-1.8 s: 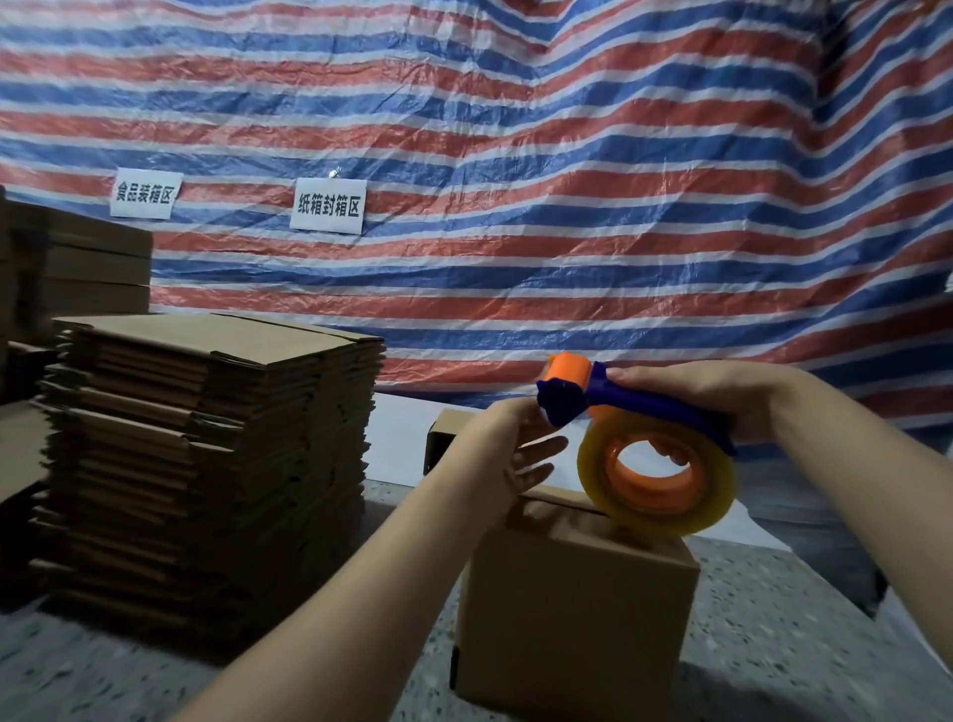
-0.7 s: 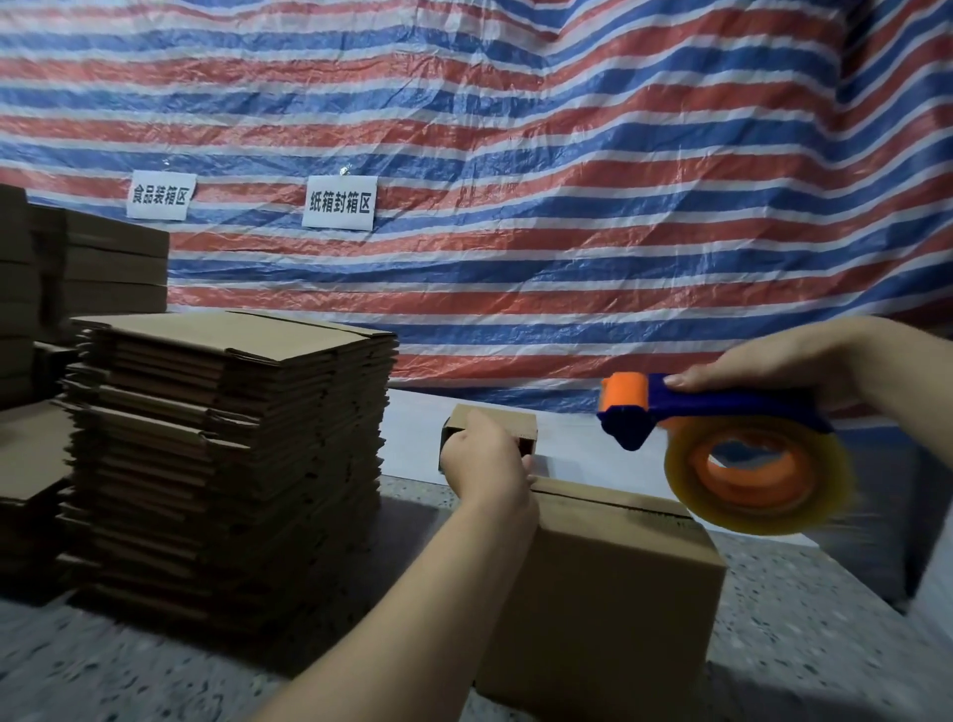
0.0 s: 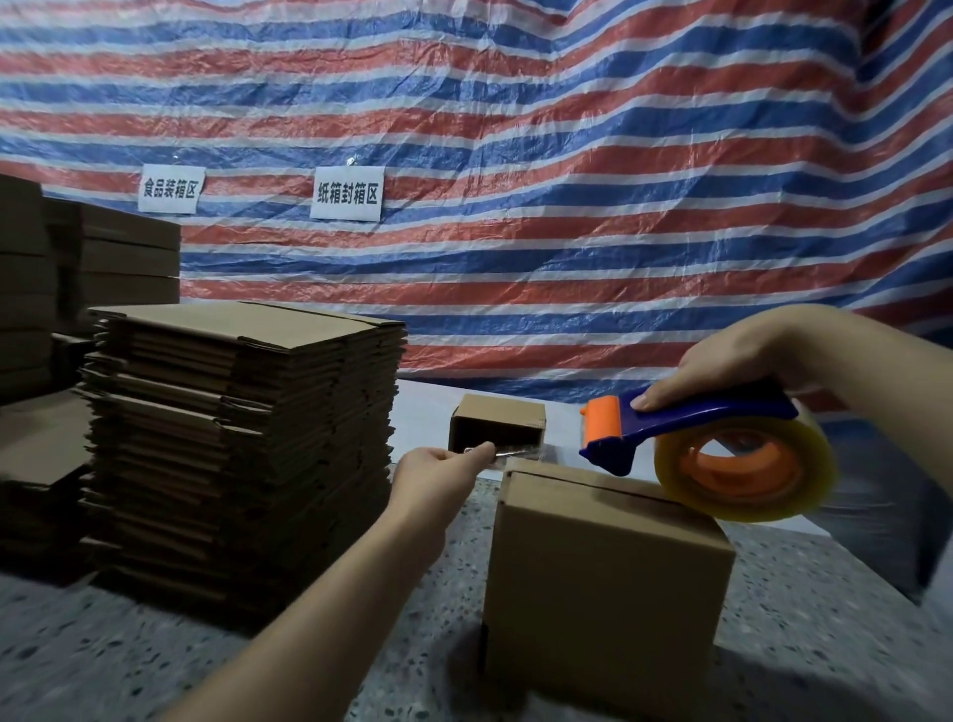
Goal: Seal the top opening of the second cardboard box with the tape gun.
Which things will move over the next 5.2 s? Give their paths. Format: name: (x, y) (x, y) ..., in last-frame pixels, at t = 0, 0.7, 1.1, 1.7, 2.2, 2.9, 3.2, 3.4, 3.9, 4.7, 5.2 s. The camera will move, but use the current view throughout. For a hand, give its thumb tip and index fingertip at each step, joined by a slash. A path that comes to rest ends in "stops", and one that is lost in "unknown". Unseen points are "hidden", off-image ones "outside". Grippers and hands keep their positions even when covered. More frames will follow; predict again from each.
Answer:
blue and orange tape gun: (715, 444) (717, 455) (713, 449) (722, 450) (823, 494) (906, 505) (903, 534) (903, 536) (933, 553) (819, 652) outside
left hand: (491, 438)/(473, 472) (510, 473)/(508, 518) (520, 488)/(520, 545) (535, 450)/(545, 449) (534, 458)/(546, 469) (648, 486)/(634, 459) (675, 488)/(650, 454) (775, 562)/(707, 482) (759, 568)/(707, 480) (759, 569)/(725, 487) (733, 574)/(707, 469)
right hand: (638, 408)/(681, 427) (633, 412)/(680, 429) (632, 413)/(677, 429) (630, 414)/(681, 425) (721, 455)/(772, 476) (796, 469)/(830, 483) (788, 490)/(822, 514) (785, 492)/(822, 515) (794, 515)/(856, 533) (753, 635)/(824, 675) (723, 467)/(672, 462)

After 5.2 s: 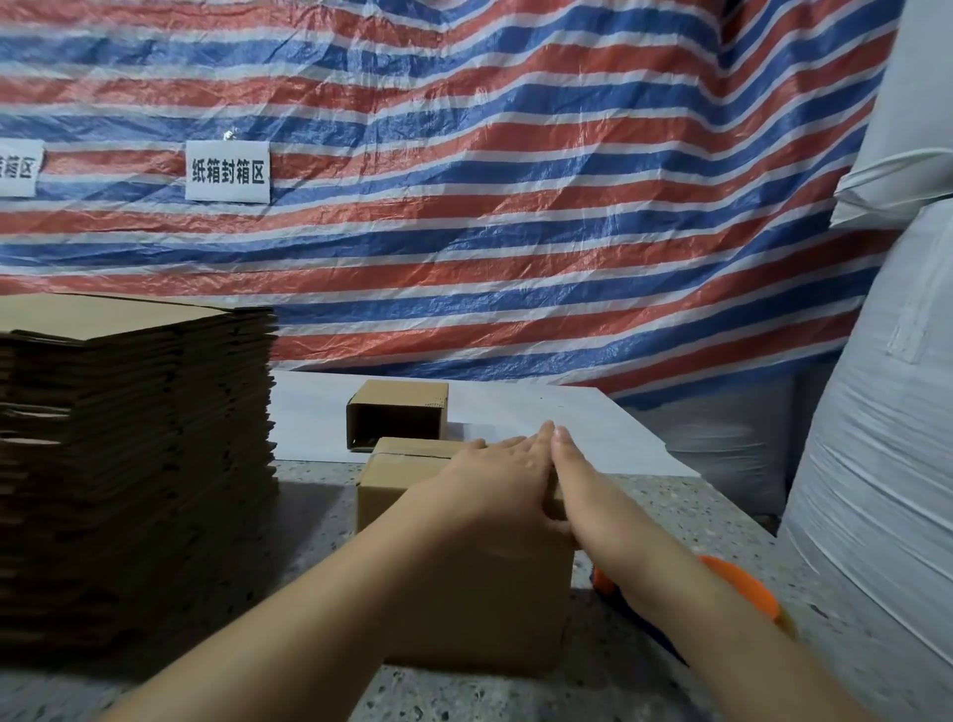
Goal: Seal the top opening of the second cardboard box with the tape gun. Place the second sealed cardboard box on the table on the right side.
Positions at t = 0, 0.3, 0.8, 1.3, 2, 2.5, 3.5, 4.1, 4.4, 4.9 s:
small brown cardboard box: (469, 563) (473, 564) (467, 553) (479, 483) (489, 488) (500, 438) (490, 417) (475, 406) (471, 397) (413, 412)
left hand: (583, 522)/(566, 427) (574, 543)/(556, 415) (499, 369)/(474, 353) (415, 387)/(395, 437) (437, 477)/(428, 471) (426, 422)/(440, 429) (449, 424)/(439, 429) (428, 415)/(425, 432) (428, 406)/(418, 431) (277, 291)/(256, 281)
right hand: (558, 422)/(536, 425) (564, 450)/(538, 457) (588, 415)/(580, 457) (573, 394)/(540, 470) (541, 492)/(559, 491) (570, 444)/(574, 456) (531, 445)/(535, 429) (524, 433)/(527, 445) (525, 409)/(532, 421) (435, 335)/(456, 352)

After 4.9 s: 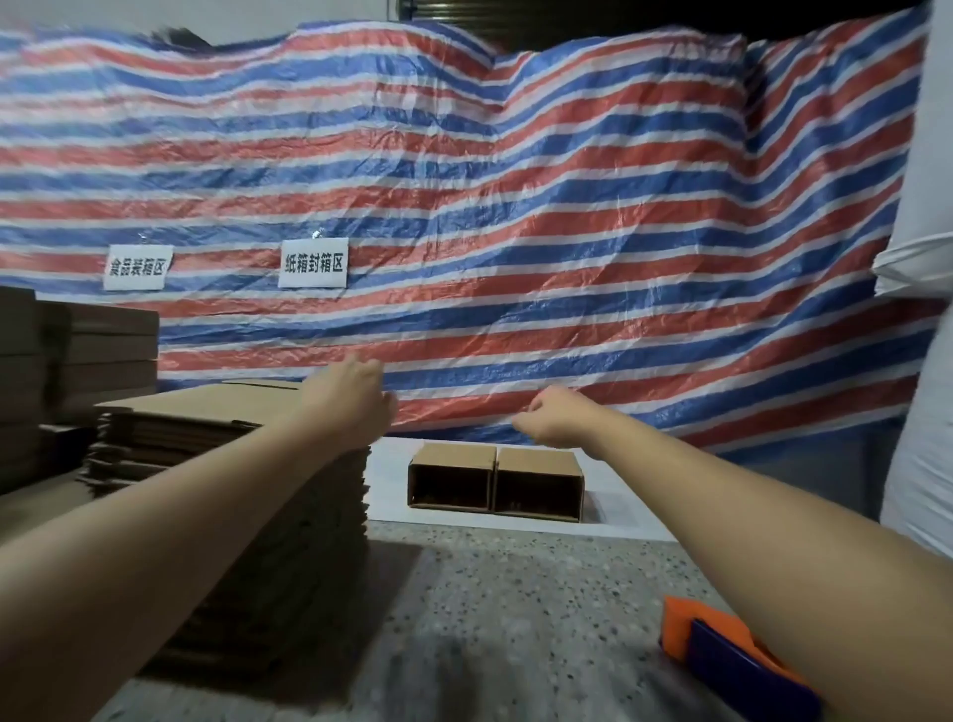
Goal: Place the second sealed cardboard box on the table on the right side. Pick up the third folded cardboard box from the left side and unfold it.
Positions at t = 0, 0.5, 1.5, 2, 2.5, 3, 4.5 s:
small brown cardboard box: (223, 402) (239, 402) (253, 405) (365, 338) (488, 413) (540, 505) (542, 595)
left hand: (398, 385)/(380, 377) (312, 432)/(295, 425) (294, 429)/(311, 429) (336, 309)/(354, 299) (414, 305)/(412, 306) (469, 383)/(469, 401) (469, 467)/(488, 456)
right hand: (517, 418)/(536, 433) (449, 423)/(462, 431) (451, 449)/(465, 466) (480, 313)/(493, 340) (615, 294)/(584, 333) (640, 400)/(617, 421) (610, 460)/(572, 473)

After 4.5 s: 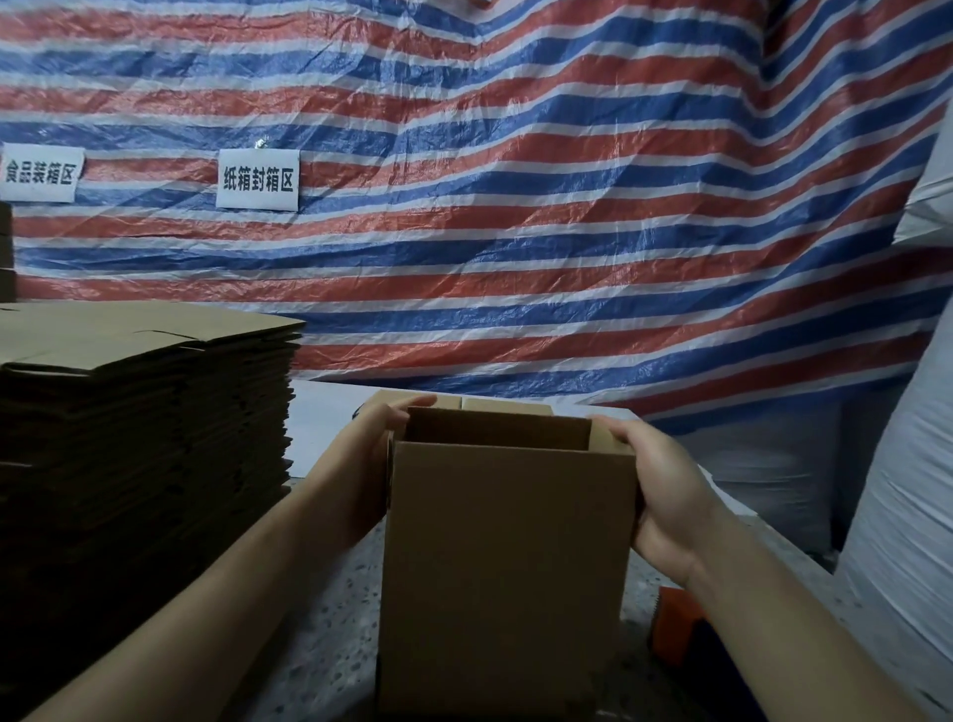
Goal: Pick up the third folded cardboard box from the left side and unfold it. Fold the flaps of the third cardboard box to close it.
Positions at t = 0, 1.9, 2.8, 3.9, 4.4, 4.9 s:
small brown cardboard box: (506, 558) (518, 562) (517, 565) (510, 585) (507, 583) (507, 591)
left hand: (408, 416)/(439, 403) (440, 460)/(433, 445) (407, 391)/(436, 466) (447, 465)/(439, 458) (450, 464)/(453, 460) (587, 542)/(563, 463)
right hand: (605, 413)/(552, 429) (620, 451)/(569, 471) (560, 484)/(558, 496) (579, 466)/(549, 458) (563, 474)/(549, 488) (608, 422)/(592, 431)

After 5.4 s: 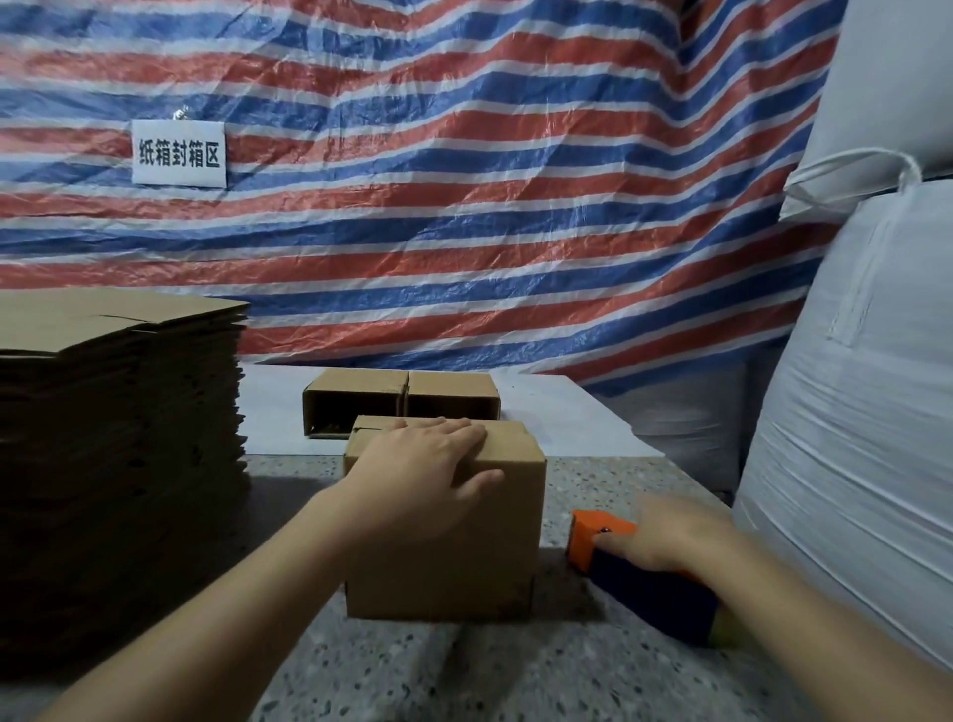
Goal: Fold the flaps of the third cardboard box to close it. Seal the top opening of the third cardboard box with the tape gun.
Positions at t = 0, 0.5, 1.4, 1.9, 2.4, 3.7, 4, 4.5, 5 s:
blue and orange tape gun: (652, 581) (642, 471) (471, 344) (443, 352) (473, 357) (480, 371) stops
left hand: (503, 468)/(489, 418) (502, 458)/(490, 422) (482, 387)/(450, 367) (368, 326)/(406, 364) (400, 386)/(409, 387) (344, 401)/(348, 427) (341, 409)/(345, 439) (360, 429)/(359, 462) (388, 414)/(358, 377)
right hand: (589, 534)/(646, 537) (615, 446)/(638, 482) (462, 296)/(488, 339) (423, 329)/(458, 346) (446, 334)/(492, 355) (439, 375)/(495, 378) (437, 376)/(492, 382) stops

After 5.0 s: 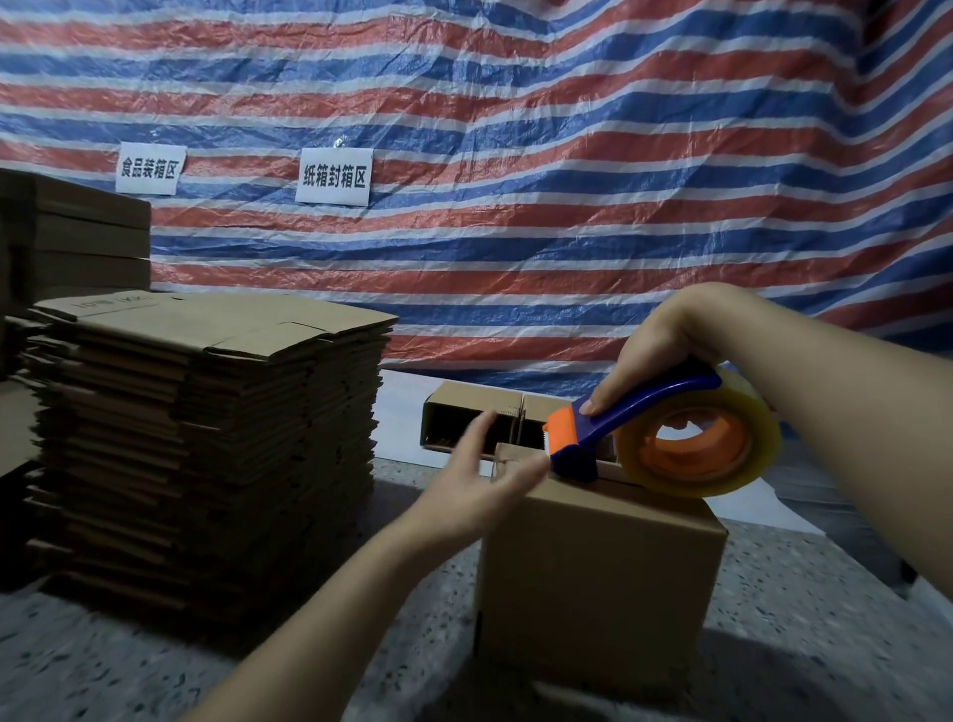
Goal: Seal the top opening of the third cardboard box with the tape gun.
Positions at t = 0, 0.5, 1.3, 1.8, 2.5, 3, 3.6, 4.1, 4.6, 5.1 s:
blue and orange tape gun: (670, 426) (682, 418) (722, 429) (712, 434) (799, 466) (799, 468) (856, 508) (867, 504) (878, 537) (825, 639)
left hand: (550, 453)/(501, 402) (557, 480)/(532, 416) (554, 471)/(550, 442) (535, 418)/(531, 436) (529, 444)/(528, 454) (621, 428)/(605, 430) (620, 453)/(598, 459) (660, 468)/(645, 467) (695, 476)/(663, 479) (698, 474)/(662, 479)
right hand: (587, 417)/(641, 428) (601, 409)/(658, 417) (642, 423)/(701, 432) (630, 433)/(696, 433) (715, 448)/(770, 460) (707, 449)/(764, 456) (772, 483)/(810, 496) (791, 469)/(813, 486) (771, 509)/(833, 520) (769, 628)/(842, 645)

